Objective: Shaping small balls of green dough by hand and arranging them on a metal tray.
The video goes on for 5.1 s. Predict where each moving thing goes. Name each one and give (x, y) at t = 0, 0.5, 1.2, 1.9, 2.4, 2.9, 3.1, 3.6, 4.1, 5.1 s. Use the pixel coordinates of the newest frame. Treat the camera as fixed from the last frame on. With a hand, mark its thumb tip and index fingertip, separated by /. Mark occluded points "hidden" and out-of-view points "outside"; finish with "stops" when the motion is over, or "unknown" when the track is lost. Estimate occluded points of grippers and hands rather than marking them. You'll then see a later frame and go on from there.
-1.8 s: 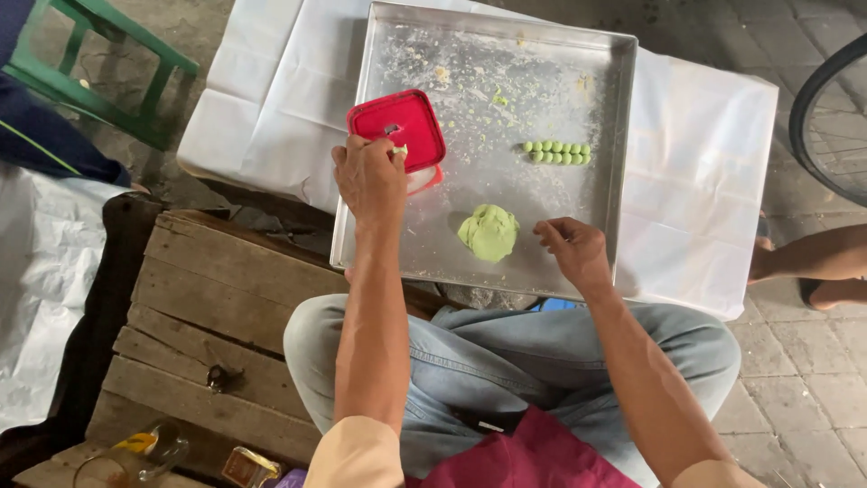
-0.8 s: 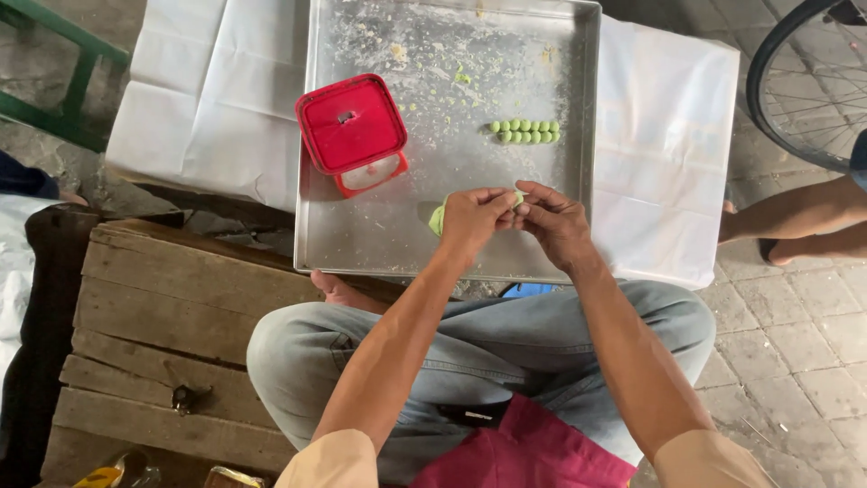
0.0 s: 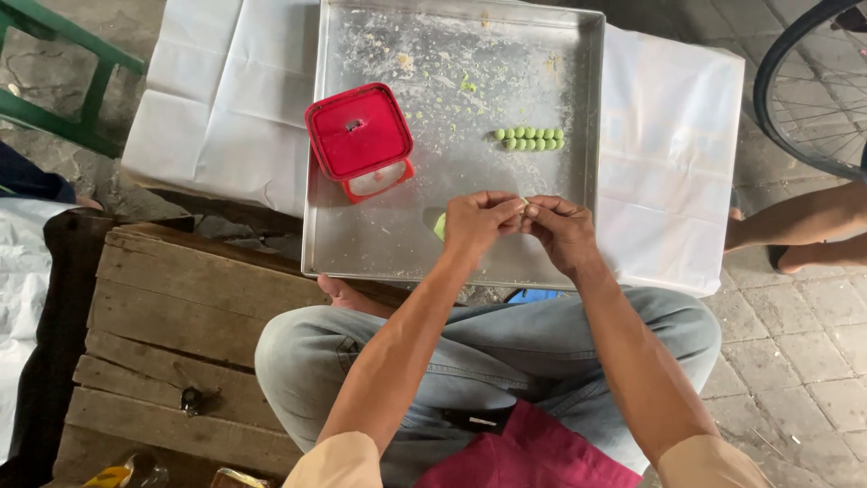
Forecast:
left hand: (522, 202)/(516, 198) (524, 205)/(518, 207) (526, 205)/(528, 201) (494, 207)/(542, 180) (460, 252)/(513, 197) (499, 201)/(547, 186) (479, 236)/(514, 176) (509, 269)/(520, 163) (481, 199)/(538, 169) (519, 200)/(560, 200)
right hand: (526, 210)/(526, 200) (517, 214)/(525, 201) (527, 219)/(536, 171) (513, 293)/(536, 181) (514, 290)/(535, 169) (520, 290)/(539, 175) (530, 277)/(557, 163) (487, 310)/(510, 191) (507, 267)/(530, 177) (509, 263)/(529, 164)

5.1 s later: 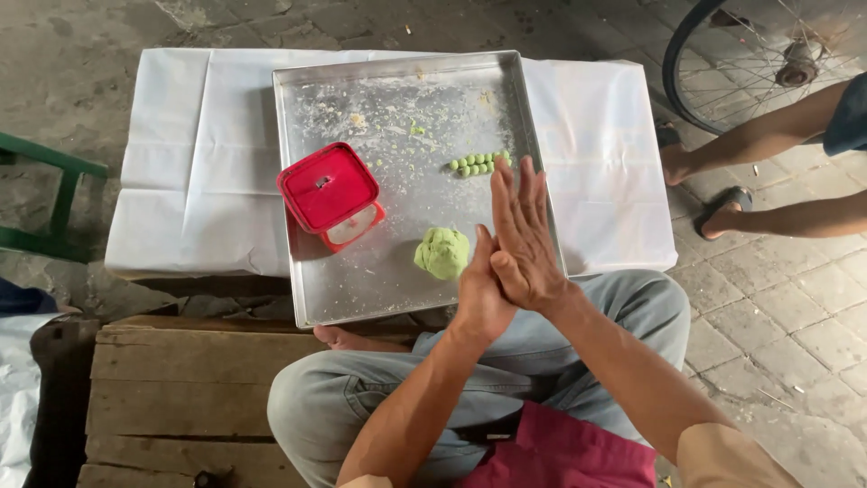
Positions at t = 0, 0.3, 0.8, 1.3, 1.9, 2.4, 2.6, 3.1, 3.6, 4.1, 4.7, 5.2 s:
small green dough ball: hidden hidden hidden hidden (454, 186) (468, 192) (469, 191) (460, 168) stops
large lump of green dough: (442, 252) (442, 252) (442, 252) (442, 252) (442, 252) (442, 252) (442, 252) (442, 252) (442, 252) (442, 252) (451, 243) (478, 213)
left hand: (484, 215)/(519, 209) (478, 241)/(504, 204) (489, 227)/(511, 222) (459, 196)/(456, 184) (459, 188)/(454, 180) (476, 193)/(460, 182) (476, 194)/(460, 182) (450, 171)/(441, 169) (446, 162)/(438, 160) (438, 157)/(433, 158) (478, 269)/(441, 219) (501, 236)/(464, 188)
right hand: (487, 269)/(484, 183) (487, 280)/(485, 191) (478, 269)/(478, 194) (515, 188)/(521, 159) (477, 190)/(478, 170) (471, 200)/(469, 181) (471, 201)/(468, 182) (465, 173)/(463, 160) (466, 175)/(459, 168) (460, 175)/(458, 163) (478, 218)/(477, 214) (488, 181)/(470, 196)

